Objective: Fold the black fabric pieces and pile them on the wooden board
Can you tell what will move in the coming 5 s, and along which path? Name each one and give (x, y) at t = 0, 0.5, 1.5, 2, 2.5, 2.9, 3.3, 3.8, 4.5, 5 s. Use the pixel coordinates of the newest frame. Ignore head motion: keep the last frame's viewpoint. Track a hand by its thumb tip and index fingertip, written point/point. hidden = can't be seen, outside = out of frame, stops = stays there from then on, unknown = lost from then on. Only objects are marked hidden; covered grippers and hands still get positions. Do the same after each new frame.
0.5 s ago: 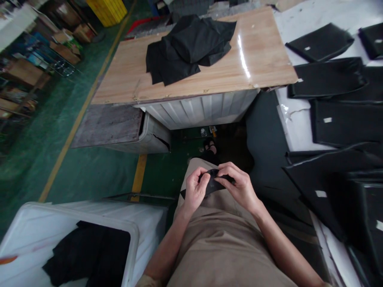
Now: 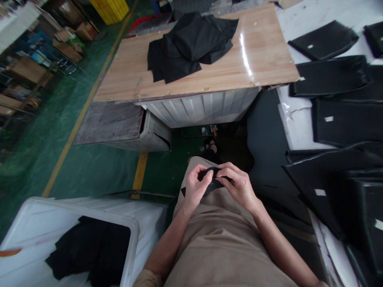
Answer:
black fabric piece: (212, 181) (218, 181) (220, 187) (223, 187) (222, 184) (220, 185) (221, 186) (216, 187) (212, 182) (214, 180)
left hand: (211, 171)/(210, 175) (214, 174)/(212, 178) (217, 176)/(216, 179) (219, 177)/(217, 181) (216, 175)/(215, 179) (217, 174)/(217, 179) (221, 177)/(219, 179) (219, 175)/(211, 181) (203, 170)/(200, 177) (195, 167)/(192, 174)
right hand: (219, 177)/(216, 179) (218, 173)/(218, 167) (222, 174)/(217, 169) (223, 177)/(220, 169) (229, 177)/(226, 168) (223, 177)/(225, 178) (226, 175)/(228, 178) (223, 180)/(227, 182) (225, 175)/(233, 181) (235, 172)/(239, 175)

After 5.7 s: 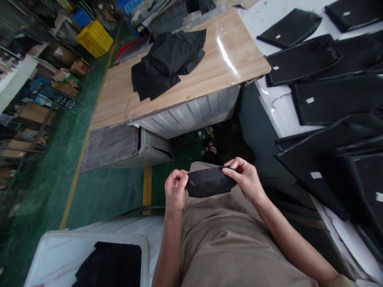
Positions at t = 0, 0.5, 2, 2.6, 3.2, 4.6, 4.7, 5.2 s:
black fabric piece: (209, 182) (214, 185) (219, 188) (217, 188) (216, 190) (232, 191) stops
left hand: (187, 175)/(184, 183) (205, 178)/(203, 179) (212, 172)/(209, 184) (209, 170)/(213, 181) (216, 173)/(215, 180) (225, 182)/(222, 186) stops
right hand: (224, 169)/(233, 173) (215, 175)/(225, 176) (221, 177)/(226, 181) (220, 177)/(223, 178) (219, 183)/(223, 182) (225, 180)/(224, 173) (226, 181)/(225, 174) (229, 181)/(226, 175)

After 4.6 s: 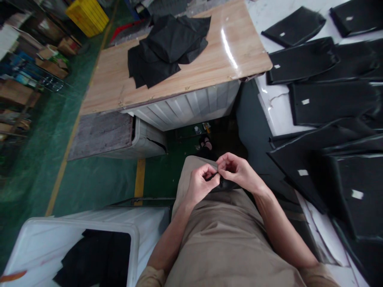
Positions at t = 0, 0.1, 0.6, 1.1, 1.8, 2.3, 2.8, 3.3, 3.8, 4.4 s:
black fabric piece: (224, 183) (222, 183) (224, 184) (225, 183) (223, 183) (223, 183) (221, 182) (221, 183) (220, 184) (212, 180)
left hand: (218, 174)/(214, 178) (217, 174)/(214, 178) (219, 175)/(215, 179) (221, 176)/(216, 180) (220, 175)/(215, 179) (219, 174)/(217, 178) (218, 172)/(215, 178) (221, 176)/(217, 179) (220, 176)/(214, 182) (200, 169)/(194, 180)
right hand: (218, 172)/(218, 165) (219, 173)/(219, 167) (221, 174)/(220, 168) (220, 173)/(220, 167) (222, 172)/(221, 169) (221, 172)/(220, 170) (223, 180)/(224, 175) (223, 174)/(228, 176) (220, 175)/(223, 177) (221, 172)/(228, 177)

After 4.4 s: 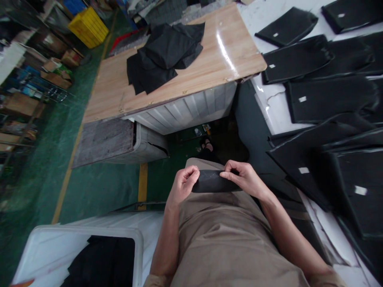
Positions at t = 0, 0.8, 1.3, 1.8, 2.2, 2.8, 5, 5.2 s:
black fabric piece: (212, 181) (212, 183) (208, 175) (216, 173) (200, 175) (168, 43) stops
black fabric piece: (360, 187) (360, 187) (360, 187) (360, 187) (360, 187) (381, 190) (268, 174) (239, 174)
left hand: (200, 171)/(195, 182) (184, 164)/(188, 165) (194, 165)/(191, 172) unknown
right hand: (221, 173)/(228, 178) (237, 156)/(236, 165) (236, 152)/(234, 163) (246, 144)/(238, 152) (232, 163)/(227, 169) (326, 180)/(324, 178) (250, 212)/(246, 211) (235, 211)/(229, 212)

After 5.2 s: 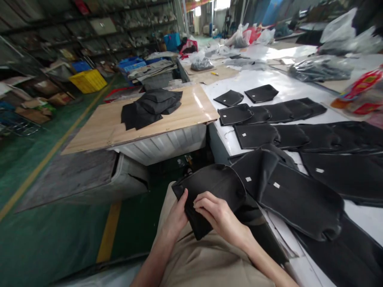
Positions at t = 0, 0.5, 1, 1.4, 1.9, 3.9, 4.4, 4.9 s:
black fabric piece: (212, 191) (189, 197) (184, 188) (180, 189) (183, 194) hidden (183, 171) (183, 189)
left hand: (186, 188)/(192, 188) (166, 194)/(174, 191) (165, 188)/(168, 187) (162, 188)/(164, 187) (167, 189)/(169, 189) unknown
right hand: (200, 207)/(196, 210) (216, 175)/(219, 177) (205, 176)/(204, 184) (207, 178)/(202, 186) (196, 176)/(198, 179) unknown

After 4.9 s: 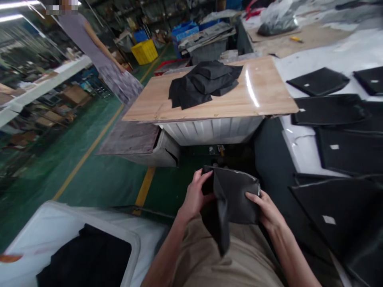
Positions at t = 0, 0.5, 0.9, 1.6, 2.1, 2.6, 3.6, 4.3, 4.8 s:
left hand: (218, 191)/(212, 173) (203, 181)/(205, 181) (202, 181)/(204, 181) (201, 180)/(204, 186) (202, 181)/(205, 186) (203, 183)/(202, 190) (204, 182)/(204, 184) (201, 181)/(202, 179) (200, 180)/(200, 183)
right hand: (245, 193)/(245, 188) (260, 185)/(251, 177) (250, 189)/(253, 188) (246, 192)/(248, 192) (250, 199)/(249, 201) (254, 182)/(255, 186) (258, 185)/(261, 191) (257, 187)/(261, 193) (257, 189)/(261, 195)

